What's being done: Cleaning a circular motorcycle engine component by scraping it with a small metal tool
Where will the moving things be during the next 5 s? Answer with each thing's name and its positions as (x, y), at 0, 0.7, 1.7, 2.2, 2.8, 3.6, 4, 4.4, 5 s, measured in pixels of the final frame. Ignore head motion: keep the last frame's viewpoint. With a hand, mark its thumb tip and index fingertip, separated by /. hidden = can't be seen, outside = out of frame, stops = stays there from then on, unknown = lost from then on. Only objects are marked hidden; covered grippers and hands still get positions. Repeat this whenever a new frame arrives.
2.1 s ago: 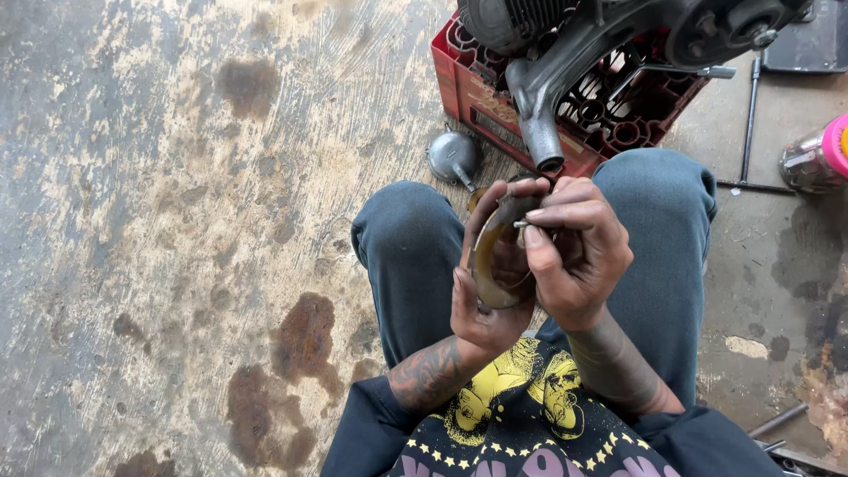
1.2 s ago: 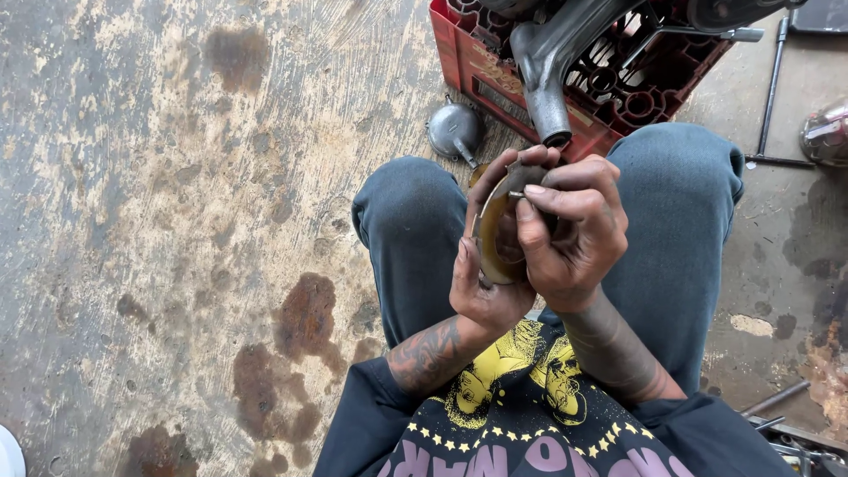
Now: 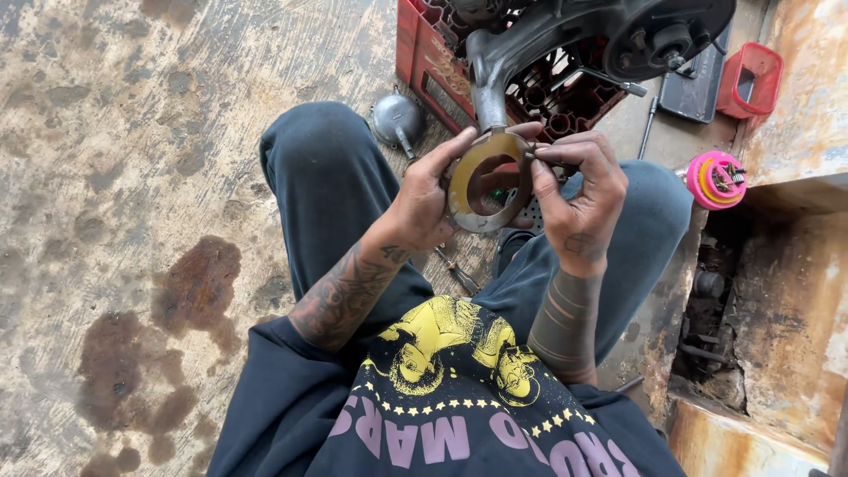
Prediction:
tabbed metal clutch plate ring: (492, 182) (484, 178) (450, 173) (455, 174) (457, 170) (464, 171) (470, 179) stops
small metal scraping tool: (530, 155) (527, 155) (495, 166) (500, 168) (497, 163) (495, 157) (497, 158) (513, 169) (507, 166)
left hand: (471, 130)/(528, 129) (433, 117)/(522, 136) (408, 151)/(498, 126) (418, 158)/(504, 129) (424, 160)/(504, 127) (440, 161)/(508, 130) (449, 167)/(514, 139) (428, 152)/(510, 133) (433, 163)/(513, 135)
right hand: (539, 152)/(541, 154) (535, 151)/(538, 152) (501, 169)/(511, 167) (505, 169)/(515, 170) (503, 166)/(510, 164) (499, 159)/(507, 159) (503, 161)/(509, 163) (521, 171)/(529, 171) (515, 170)/(521, 170)

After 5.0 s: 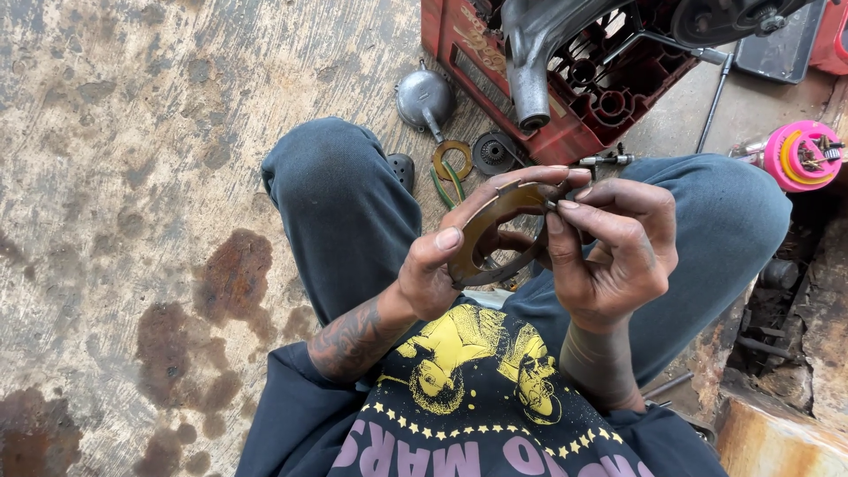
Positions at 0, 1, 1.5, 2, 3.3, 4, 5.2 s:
tabbed metal clutch plate ring: (504, 233) (524, 231) stops
small metal scraping tool: (551, 205) (583, 198) (560, 197) (554, 204) (543, 212) (541, 215) (533, 223)
left hand: (459, 230)/(559, 172) (474, 247)/(560, 166) (495, 277)/(553, 152) (480, 246)/(559, 157) (504, 255)/(553, 168) (501, 252)/(553, 166) (492, 255)/(554, 171)
right hand: (561, 211)/(569, 211) (596, 202)/(603, 198) (572, 200)/(576, 195) (559, 203)/(563, 195) (541, 216)/(548, 211) (538, 219)/(545, 213) (530, 228)/(537, 228)

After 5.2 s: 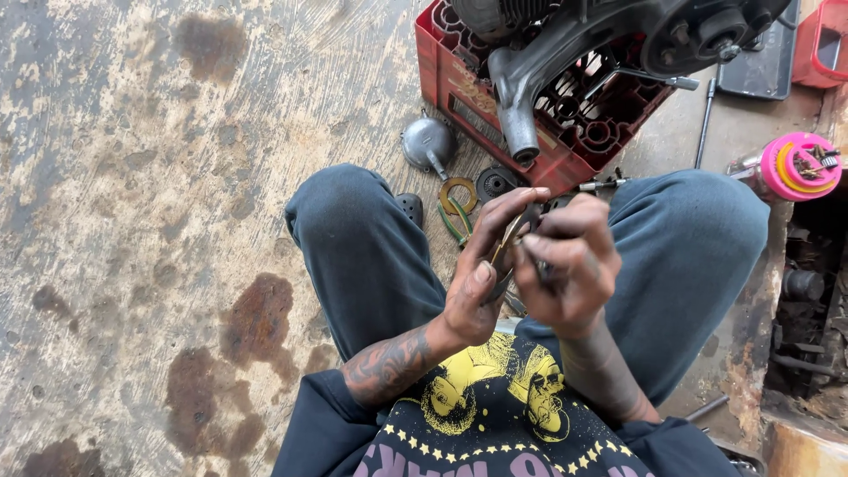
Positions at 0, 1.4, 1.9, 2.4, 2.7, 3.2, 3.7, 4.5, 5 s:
small metal scraping tool: (519, 240) (535, 213) (518, 218) (513, 224) (510, 236) (516, 240) (515, 241) (524, 231) (524, 235)
left hand: (482, 267)/(530, 194) (458, 236)/(525, 175) (456, 230)/(520, 177) (464, 247)/(520, 186) (472, 249)/(528, 189) (477, 250)/(532, 192) (480, 249)/(540, 195) (477, 247)/(533, 191) (476, 251)/(530, 193)
right hand: (516, 244)/(524, 244) (542, 213)/(549, 212) (520, 219)/(528, 215) (511, 226)/(519, 225) (511, 234)/(517, 234) (521, 240)/(525, 241) (518, 240)/(519, 241) (529, 229)/(530, 229) (525, 235)/(527, 236)

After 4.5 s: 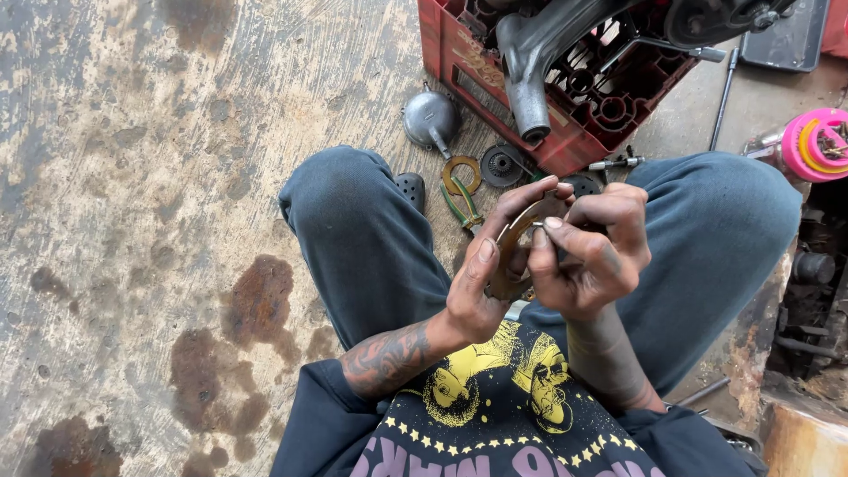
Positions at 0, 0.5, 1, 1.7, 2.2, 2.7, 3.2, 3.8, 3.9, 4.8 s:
left hand: (487, 245)/(550, 181) (486, 249)/(547, 184) (489, 256)/(549, 185) (491, 258)/(549, 185) (489, 262)/(547, 189) (483, 259)/(545, 186) (467, 233)/(541, 170) (468, 247)/(537, 179) (470, 244)/(537, 178) (480, 251)/(540, 187)
right hand: (543, 222)/(544, 222) (539, 229)/(540, 229) (533, 243)/(533, 240) (535, 243)/(534, 240) (537, 239)/(538, 240) (547, 231)/(554, 229) (546, 212)/(556, 207) (541, 236)/(552, 231) (546, 218)/(555, 214) (538, 226)/(547, 229)

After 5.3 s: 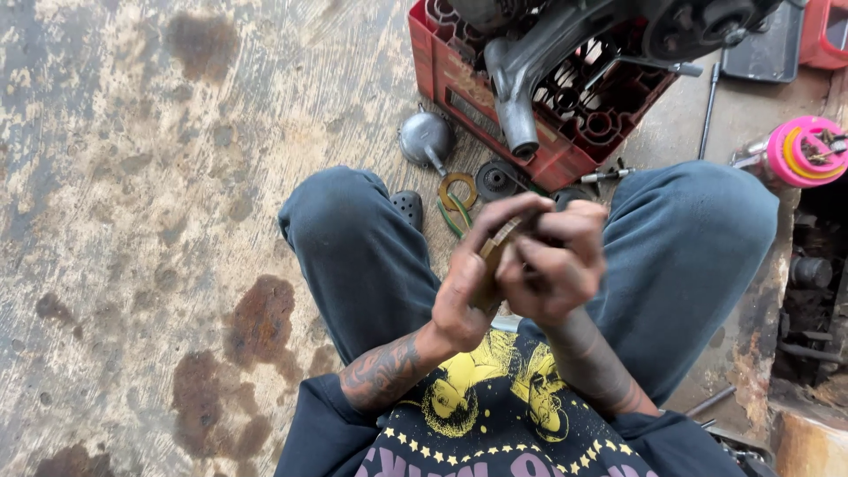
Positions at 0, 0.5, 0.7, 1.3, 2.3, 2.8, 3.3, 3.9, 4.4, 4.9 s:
tabbed metal clutch plate ring: (500, 254) (467, 241) (466, 234) (477, 234) (459, 252) stops
small metal scraping tool: (550, 205) (579, 180) (577, 185) (513, 203) (511, 226) stops
left hand: (474, 260)/(535, 199) (413, 235)/(501, 165) (420, 230)/(490, 156) (428, 226)/(498, 162) (408, 269)/(497, 178) (411, 261)/(496, 176) (411, 265)/(494, 177) (410, 267)/(492, 179) (410, 271)/(492, 184) (418, 268)/(496, 184)
right hand: (507, 242)/(514, 245) (578, 184)/(595, 177) (574, 186)/(585, 186) (514, 208)/(522, 196) (515, 232)/(528, 228) (526, 227)/(530, 224) stops

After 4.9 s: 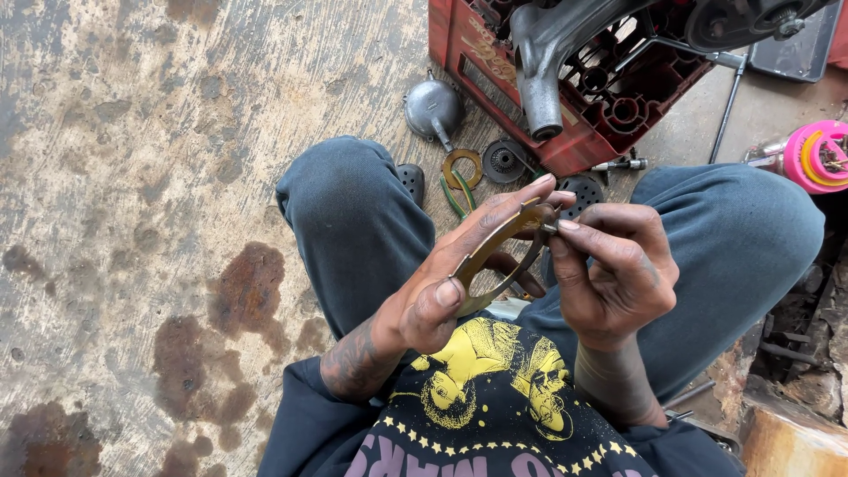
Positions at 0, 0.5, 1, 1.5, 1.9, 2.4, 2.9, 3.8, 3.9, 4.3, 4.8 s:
tabbed metal clutch plate ring: (500, 257) (505, 256) (511, 256) (514, 258) (510, 257) (509, 257) (516, 264) (512, 250) (510, 250) (513, 255) (513, 257)
left hand: (457, 283)/(542, 184) (462, 274)/(543, 175) (469, 274)/(553, 177) (471, 276)/(554, 178) (464, 275)/(550, 177) (464, 275)/(548, 179) (470, 284)/(556, 186) (474, 259)/(547, 167) (472, 263)/(547, 168) (471, 269)/(549, 174) (471, 273)/(547, 178)

